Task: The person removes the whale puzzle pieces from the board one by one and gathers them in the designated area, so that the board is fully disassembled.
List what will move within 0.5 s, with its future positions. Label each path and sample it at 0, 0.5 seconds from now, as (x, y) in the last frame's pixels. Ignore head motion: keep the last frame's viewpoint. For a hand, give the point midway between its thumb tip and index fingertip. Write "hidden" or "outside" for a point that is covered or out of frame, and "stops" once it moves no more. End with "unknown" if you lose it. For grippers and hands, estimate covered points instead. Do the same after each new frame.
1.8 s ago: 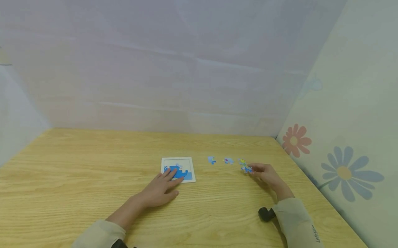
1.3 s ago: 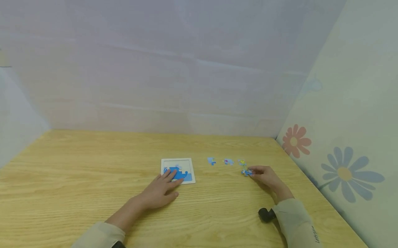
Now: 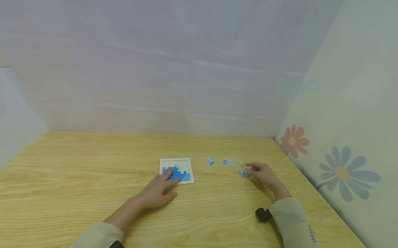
left hand: (173, 185) (167, 178)
right hand: (241, 169) (223, 162)

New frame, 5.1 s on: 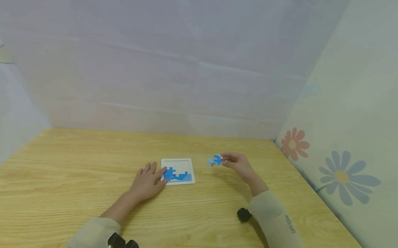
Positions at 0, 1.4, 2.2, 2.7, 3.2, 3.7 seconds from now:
blue cross-shaped whale-body puzzle piece: (218, 160) (232, 173) (231, 174) stops
right hand: (216, 159) (230, 172) (229, 173) (230, 172) (228, 166) (206, 162)

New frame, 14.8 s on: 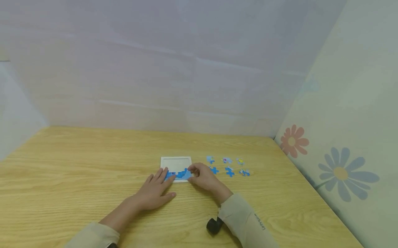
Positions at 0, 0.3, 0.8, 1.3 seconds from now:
two-tone blue corner puzzle piece: (187, 174) (187, 174) (196, 169) (215, 165)
right hand: (182, 175) (183, 175) (192, 170) (211, 166)

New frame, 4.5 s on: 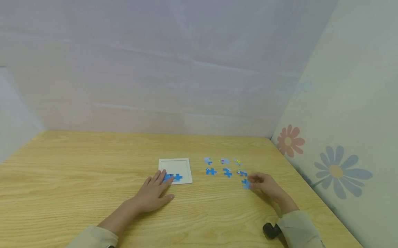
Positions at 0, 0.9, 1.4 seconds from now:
right hand: (244, 181) (212, 167) unknown

